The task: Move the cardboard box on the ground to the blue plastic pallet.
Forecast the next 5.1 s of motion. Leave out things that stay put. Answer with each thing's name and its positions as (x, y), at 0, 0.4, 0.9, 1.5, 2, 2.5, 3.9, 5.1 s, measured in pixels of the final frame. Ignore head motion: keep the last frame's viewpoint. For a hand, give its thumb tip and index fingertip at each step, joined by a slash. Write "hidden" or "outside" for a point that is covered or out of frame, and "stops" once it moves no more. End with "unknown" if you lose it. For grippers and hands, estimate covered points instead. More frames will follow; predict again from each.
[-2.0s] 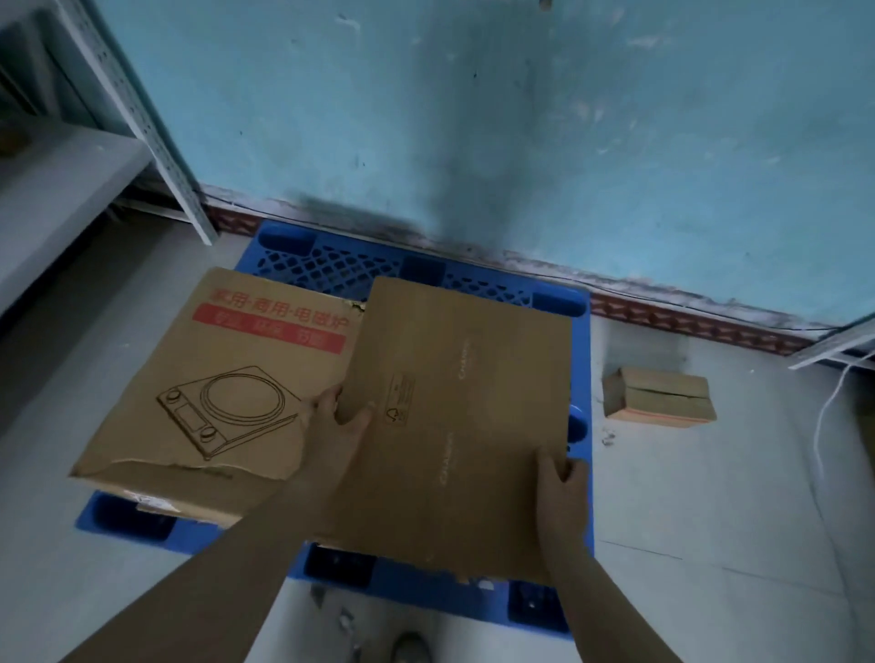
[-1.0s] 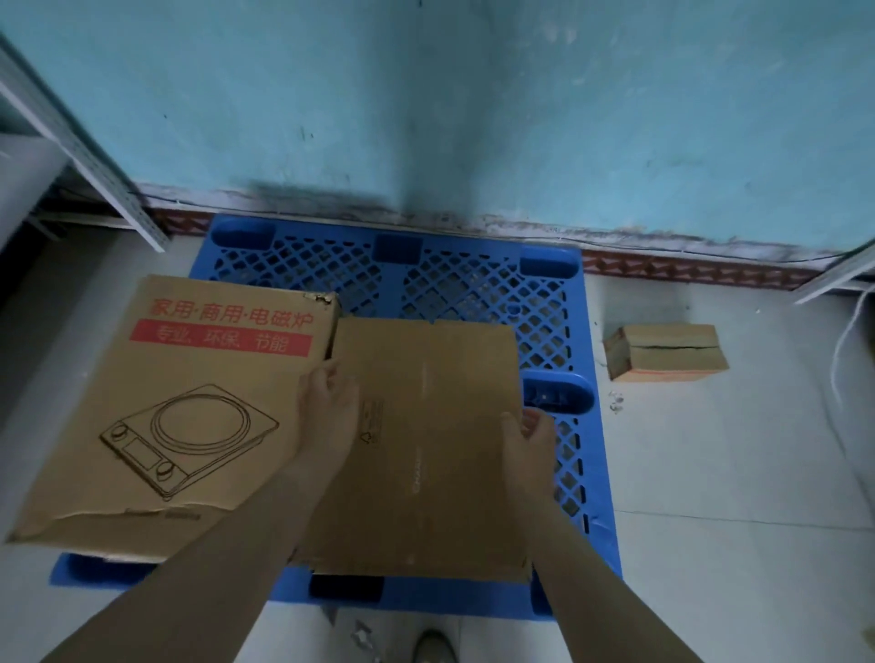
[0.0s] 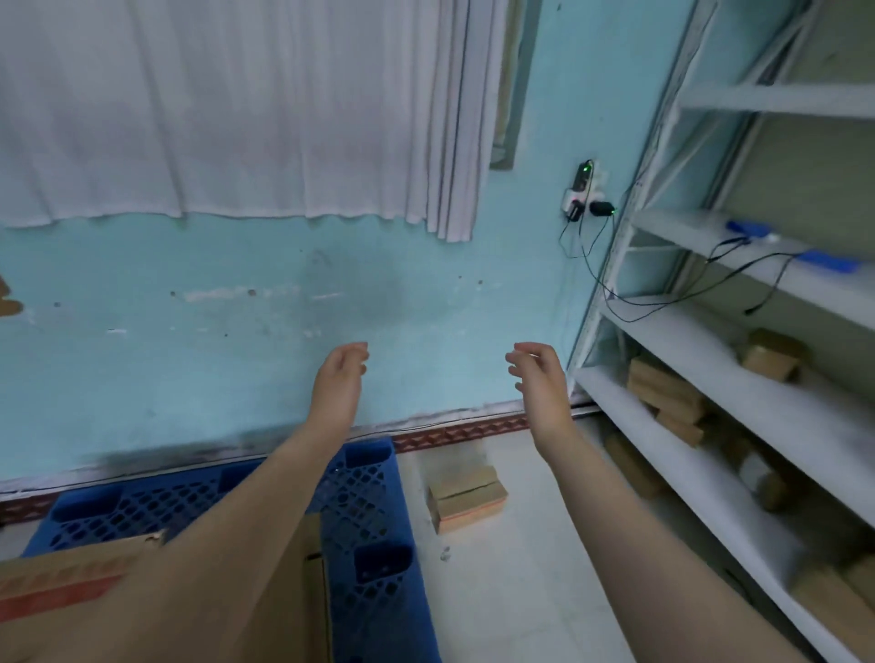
small narrow taped cardboard box: (466, 498) (466, 498) (466, 498) (466, 498) (467, 495) (466, 445) (410, 297) (144, 409)
left hand: (358, 349)/(368, 344) (507, 328)/(511, 327) (497, 323)/(498, 324) (455, 418)/(452, 418) (435, 481)/(427, 488) (437, 438)/(426, 442) (321, 293)/(290, 284) (46, 431)/(38, 404)
right hand: (511, 356)/(511, 351) (619, 350)/(618, 346) (571, 328)/(570, 325) (513, 405)/(513, 403) (494, 466)/(496, 467) (493, 423)/(494, 418) (470, 275)/(469, 248) (224, 384)/(242, 357)

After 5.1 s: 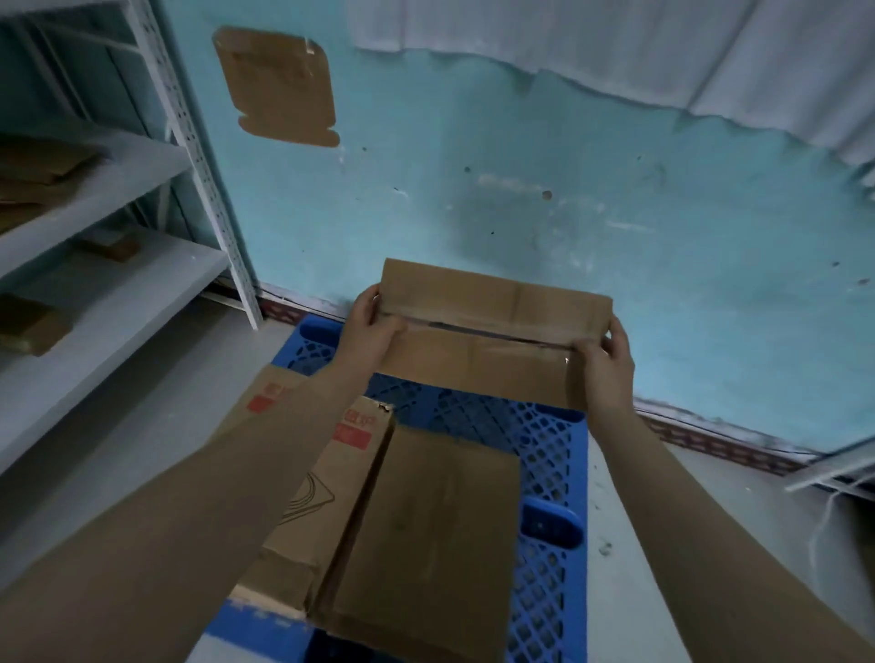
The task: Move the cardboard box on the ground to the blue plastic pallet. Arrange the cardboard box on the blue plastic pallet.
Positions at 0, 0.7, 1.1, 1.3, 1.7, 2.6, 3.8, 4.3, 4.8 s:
brown CHANDO cardboard box: (431, 540) (431, 540) (431, 540) (431, 540) (431, 540) (431, 540) (431, 540) (431, 540) (457, 505)
small narrow taped cardboard box: (489, 335) (468, 400) (461, 419) (461, 425) (459, 430) stops
left hand: (399, 322)/(398, 287) (420, 390)/(419, 371) (421, 396)/(411, 389) (419, 402)/(411, 394) (415, 407)/(408, 399) (404, 403)/(407, 405) outside (299, 634)/(317, 614) (308, 617)/(322, 591)
right hand: (581, 342)/(605, 310) (521, 399)/(539, 394) (507, 418)/(527, 414) (504, 429)/(522, 424) (502, 434)/(518, 431) (517, 440)/(526, 439) outside outside outside/(469, 659)

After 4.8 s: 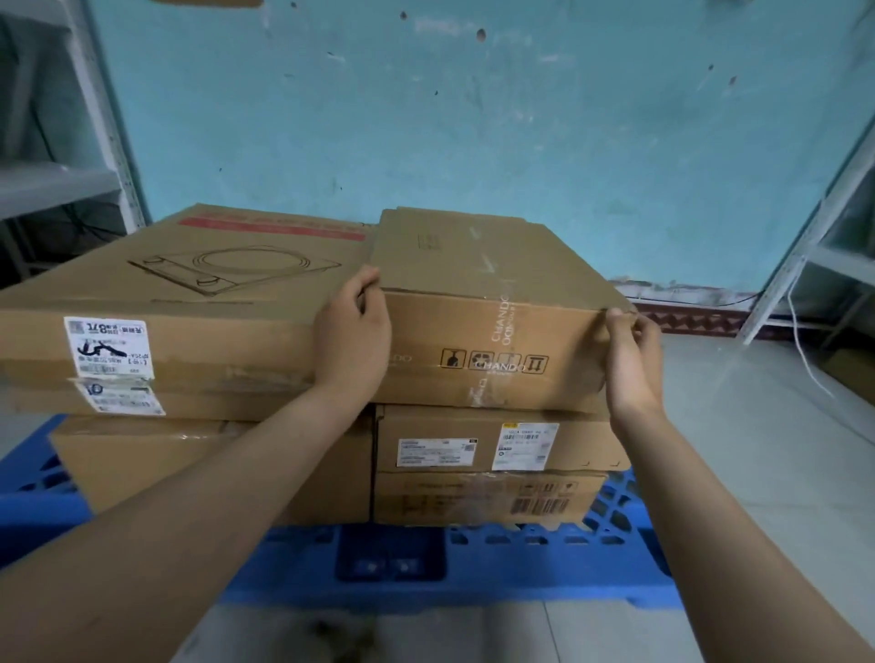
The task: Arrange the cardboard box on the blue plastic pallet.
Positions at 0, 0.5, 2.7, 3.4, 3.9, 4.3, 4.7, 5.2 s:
brown CHANDO cardboard box: (492, 308) (489, 307) (518, 306) stops
induction cooker box with red print: (205, 308) (205, 308) (226, 307) (247, 312) (246, 311) (247, 309) (257, 314) (255, 316)
left hand: (367, 284)/(378, 263) (27, 392)/(4, 374) (70, 373)/(53, 352) (141, 421)/(20, 381) (136, 428)/(45, 382) (132, 430)/(63, 385) (108, 394)/(10, 353) (82, 397)/(52, 352)
right hand: (613, 311)/(616, 312) (644, 413)/(660, 409) (613, 346)/(639, 329) (578, 404)/(608, 391) (574, 412)/(617, 396) (378, 433)/(374, 395) (324, 400)/(386, 352) (318, 373)/(391, 346)

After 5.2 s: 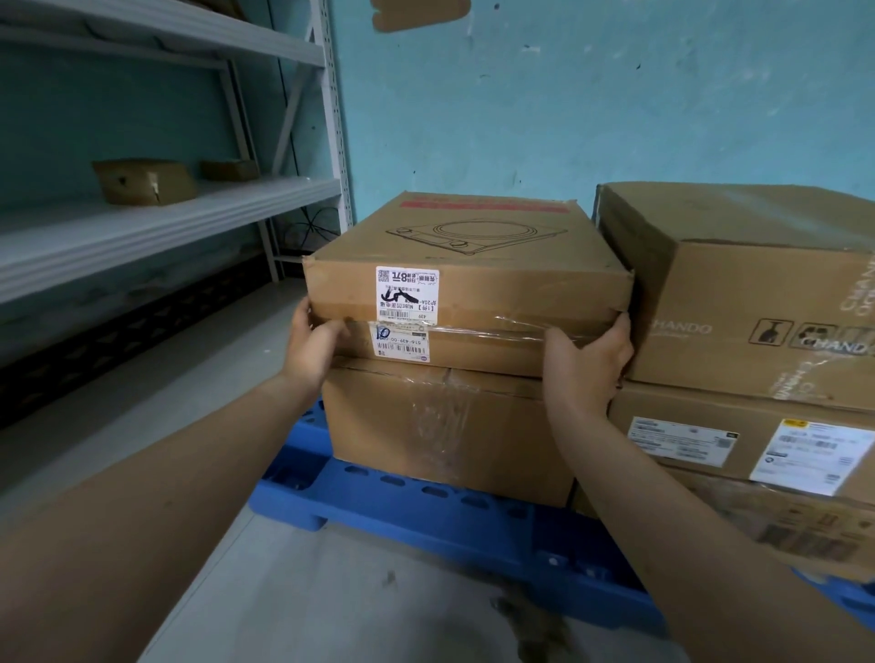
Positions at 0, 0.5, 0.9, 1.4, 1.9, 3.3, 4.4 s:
brown CHANDO cardboard box: (759, 287) (759, 287) (759, 287) (759, 287) (772, 287) (798, 303) (798, 303)
induction cooker box with red print: (468, 283) (466, 287) (466, 290) (435, 288) stops
left hand: (345, 334)/(327, 297) (351, 348)/(309, 301) (359, 343)/(299, 306) (673, 246)/(689, 195) (704, 252)/(685, 220) (620, 447)/(614, 407) (613, 502)/(586, 455)
right hand: (551, 329)/(627, 310) (555, 353)/(634, 324) (568, 369)/(638, 325) outside outside outside (857, 544)/outside

